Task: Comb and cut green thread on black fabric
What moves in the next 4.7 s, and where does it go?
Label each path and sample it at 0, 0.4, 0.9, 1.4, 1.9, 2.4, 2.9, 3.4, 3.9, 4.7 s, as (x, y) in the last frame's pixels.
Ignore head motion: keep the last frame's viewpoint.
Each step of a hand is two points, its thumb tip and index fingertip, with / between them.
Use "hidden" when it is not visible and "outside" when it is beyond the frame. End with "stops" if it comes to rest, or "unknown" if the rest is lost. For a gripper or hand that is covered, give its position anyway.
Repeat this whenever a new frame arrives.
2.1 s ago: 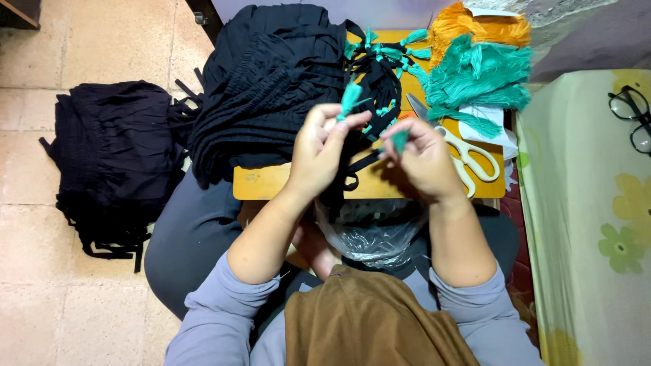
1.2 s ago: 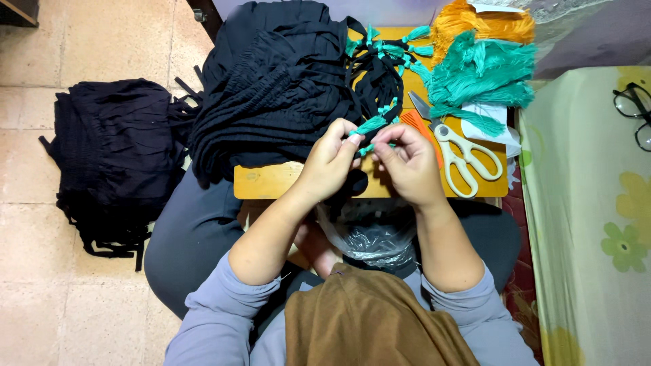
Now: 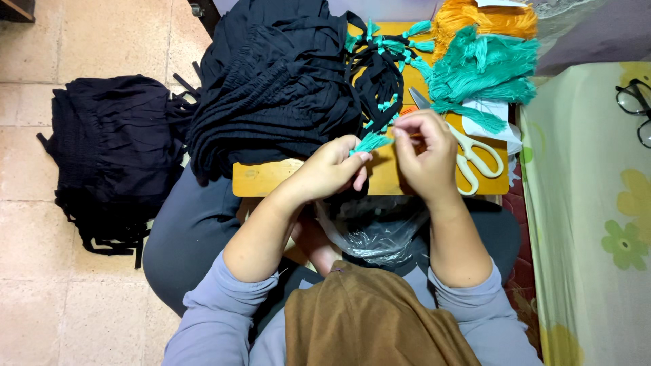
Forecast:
white-handled scissors: (460, 143) (460, 143) (460, 143) (460, 143) (446, 145) (441, 148) (433, 169) (411, 178) (421, 186) (420, 188)
black drawstring pair with green tassels: (364, 147) (363, 159) (368, 162) (371, 152) (374, 149) (374, 147) (361, 131) (366, 138) (374, 149) (376, 155)
left hand: (365, 157)/(368, 165) (369, 170)/(371, 178) (369, 143)/(384, 172) (376, 160)/(382, 176) (376, 156)/(384, 169) (371, 143)/(379, 163) (362, 134)/(371, 147) (369, 145)/(377, 154) (380, 151)/(376, 168) (383, 159)/(374, 174)
right hand: (397, 128)/(397, 128) (365, 148)/(362, 138) (370, 143)/(361, 127) (413, 136)/(418, 126) (434, 148)/(443, 136) (446, 176)/(460, 147) (433, 209)/(431, 158) (413, 211)/(406, 173) (423, 208)/(418, 181) (422, 211)/(415, 185)

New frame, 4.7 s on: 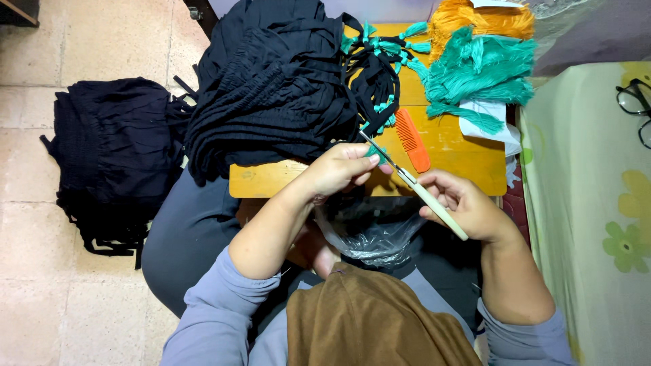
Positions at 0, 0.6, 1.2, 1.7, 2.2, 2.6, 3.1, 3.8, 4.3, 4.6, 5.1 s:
white-handled scissors: (417, 187) (416, 185) (411, 184) (413, 180) (430, 143) (436, 137) stops
black drawstring pair with green tassels: (372, 154) (370, 152) (360, 138) (354, 132) (343, 123) (344, 120) (331, 107) (383, 108) (405, 76) (382, 79) (382, 79)
left hand: (379, 158)/(371, 173) (376, 157)/(378, 169) (366, 141)/(377, 149) (361, 136)/(371, 145) (345, 136)/(354, 110) (348, 130)/(353, 107) (340, 114)/(345, 94) (333, 112)/(330, 86) (348, 145)/(350, 131) (349, 143)/(351, 137) (344, 123)/(352, 126)
right hand: (420, 210)/(413, 185) (420, 210)/(416, 187) (414, 208)/(408, 190) (419, 204)/(411, 193) (427, 174)/(451, 136) (396, 165)/(378, 152) (393, 209)/(383, 208) (408, 116)/(394, 118) (424, 70)/(415, 78) (402, 106)/(405, 100) (367, 178)/(365, 159)

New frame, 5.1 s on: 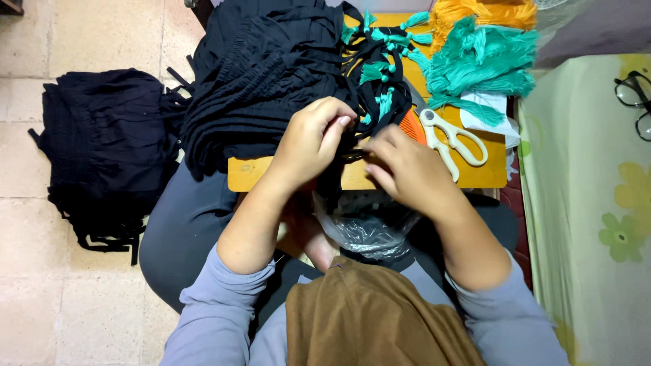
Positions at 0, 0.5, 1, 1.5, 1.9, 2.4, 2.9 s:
plain black drawstring pair: (331, 185) (331, 185) (333, 161) (340, 144) (348, 147) (354, 152) (364, 154)
left hand: (345, 116)/(353, 119) (343, 122)/(349, 122) (336, 117)/(348, 125) (318, 130)/(331, 134) (333, 148)/(339, 127) (328, 124)/(335, 132) (335, 143)/(340, 131)
right hand: (368, 171)/(366, 153) (367, 101)/(369, 101) (335, 165)/(341, 155) (348, 147)/(344, 150) (364, 147)/(358, 157) (373, 165)/(370, 163) (387, 167)/(389, 168)

